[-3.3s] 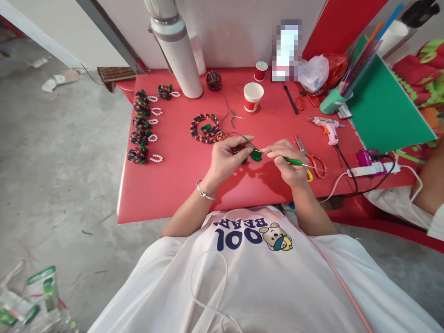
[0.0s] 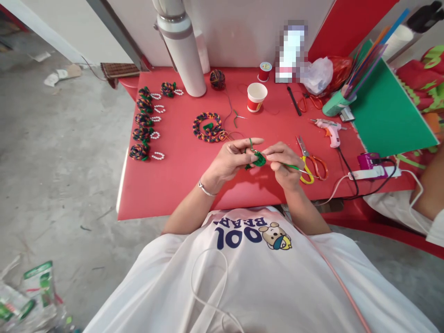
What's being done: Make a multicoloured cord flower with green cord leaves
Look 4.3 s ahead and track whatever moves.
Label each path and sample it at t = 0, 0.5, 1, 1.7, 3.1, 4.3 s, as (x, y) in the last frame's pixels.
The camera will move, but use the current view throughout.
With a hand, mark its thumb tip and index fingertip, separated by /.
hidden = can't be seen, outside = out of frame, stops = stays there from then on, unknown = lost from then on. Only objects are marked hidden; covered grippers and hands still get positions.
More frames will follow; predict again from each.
green-handled crochet hook: (287, 165) (301, 154) (290, 159) (297, 157) (288, 166) (292, 160)
left hand: (260, 159)/(261, 143) (258, 165)/(261, 154) (267, 160)/(263, 149) (264, 157)/(261, 148) stops
right hand: (270, 169)/(264, 160) (283, 163)/(275, 160) (280, 161)/(270, 158) (282, 158)/(273, 157) (267, 161)/(261, 158) (276, 160)/(269, 159)

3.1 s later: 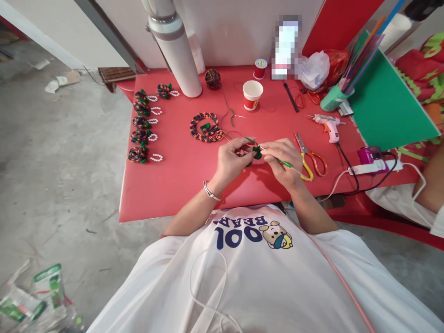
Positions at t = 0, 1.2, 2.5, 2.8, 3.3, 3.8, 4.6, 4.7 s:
green-handled crochet hook: (284, 163) (288, 157) (294, 155) (294, 157) (290, 159) stops
right hand: (263, 159)/(258, 156) (272, 157)/(266, 157) (281, 157)/(271, 155) (278, 160)/(268, 158) (273, 160)/(265, 157) (273, 157)/(265, 157) (269, 155)/(263, 155) (267, 156)/(261, 156)

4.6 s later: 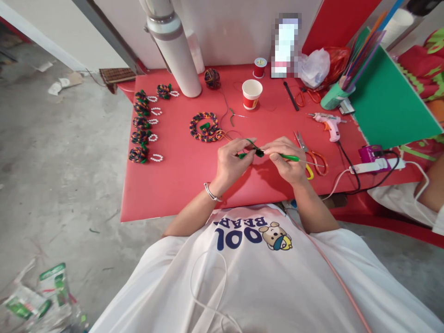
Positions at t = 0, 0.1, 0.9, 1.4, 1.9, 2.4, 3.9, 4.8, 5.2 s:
green-handled crochet hook: (287, 156) (286, 158) (272, 168) (271, 171) (284, 161) (293, 152) (296, 153) (289, 158) (292, 158)
green crocheted cord leaf: (259, 153) (258, 152) (254, 146) (256, 148) (250, 156) (254, 161) (257, 164) (258, 159) (257, 158)
left hand: (251, 151)/(256, 149) (249, 150)/(255, 148) (254, 148)/(252, 135) (256, 149)/(256, 134) (253, 154)/(252, 140) (256, 158)/(258, 145) (263, 165)/(268, 148) (262, 158)/(261, 144) (263, 157)/(260, 146)
right hand: (268, 154)/(262, 155) (266, 156)/(260, 155) (256, 162)/(252, 155) (254, 163)/(250, 154) (262, 160)/(258, 159) (275, 153)/(266, 154) (284, 158)/(274, 159) (280, 156)/(272, 154) (283, 154)/(276, 153)

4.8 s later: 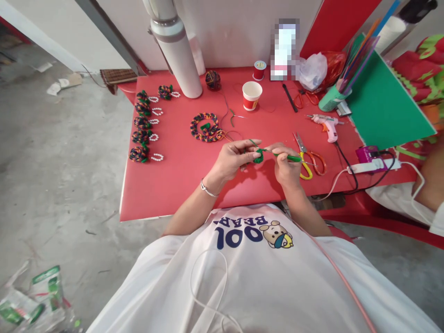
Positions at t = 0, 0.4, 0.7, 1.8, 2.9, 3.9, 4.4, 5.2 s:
green-handled crochet hook: (289, 156) (292, 156) (287, 156) (288, 161) (279, 168) (282, 161) (287, 158) (282, 157)
green crocheted cord leaf: (258, 157) (258, 157) (258, 157) (254, 156) (256, 155) (251, 158) (248, 160) (254, 160)
left hand: (262, 156)/(261, 143) (263, 156)/(260, 145) (264, 156)/(262, 145) (256, 154)/(257, 144) (259, 152)/(256, 141) (251, 156)/(254, 143) (249, 160)/(256, 149) (260, 161)/(259, 151)
right hand: (280, 155)/(272, 153) (283, 153)/(275, 152) (281, 153)/(271, 152) (272, 159)/(264, 159) (263, 165)/(257, 159) (262, 164)/(256, 157) (265, 163)/(261, 160) (267, 158)/(261, 153)

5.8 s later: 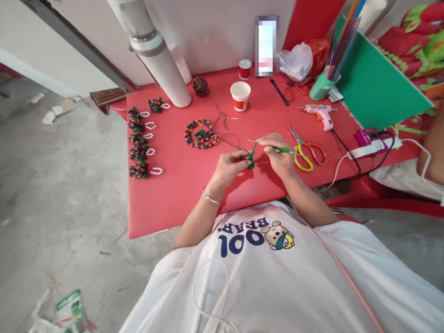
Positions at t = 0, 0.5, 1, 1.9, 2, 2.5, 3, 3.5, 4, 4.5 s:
green-handled crochet hook: (279, 149) (267, 138) (258, 137) (258, 139) (260, 138) (259, 145) (261, 141) stops
green crocheted cord leaf: (250, 160) (242, 152) (236, 151) (236, 147) (235, 146) (233, 148) (232, 158) (233, 159) stops
left hand: (256, 163)/(253, 154) (250, 155)/(244, 153) (247, 156)/(242, 146) (242, 149)/(241, 148) (242, 149)/(241, 148) (242, 147)/(241, 156) (232, 147)/(236, 148) (234, 150)/(238, 150) (234, 150)/(240, 151) (236, 157)/(239, 154)
right hand: (263, 148)/(258, 145) (253, 135)/(249, 141) (244, 135)/(241, 138) (248, 138)/(241, 139) (249, 137)/(242, 138) (242, 144)/(238, 146) (244, 139)/(242, 147) (247, 136)/(244, 145) (247, 133)/(245, 144) (245, 136)/(244, 147)

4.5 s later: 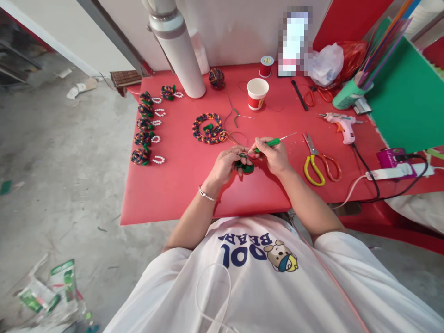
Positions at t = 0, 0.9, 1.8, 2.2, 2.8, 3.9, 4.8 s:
green-handled crochet hook: (271, 142) (269, 143) (266, 144) (273, 139) (251, 141) stops
green crocheted cord leaf: (240, 163) (240, 161) (245, 153) (233, 150) (228, 150) (231, 147) (223, 154)
small green cord ball: (248, 167) (248, 167) (248, 167) (248, 167) (242, 166) (257, 152) (263, 142)
left hand: (242, 158)/(246, 156) (241, 155)/(244, 160) (251, 149)/(248, 150) (239, 143)/(235, 144) (231, 137)/(228, 142) (234, 138)/(230, 143) (215, 128)/(223, 150)
right hand: (255, 137)/(252, 149) (255, 135)/(253, 148) (257, 128)/(256, 143) (265, 123)/(260, 140) (233, 174)/(231, 152) (247, 148)/(245, 149) (319, 170)/(327, 150)

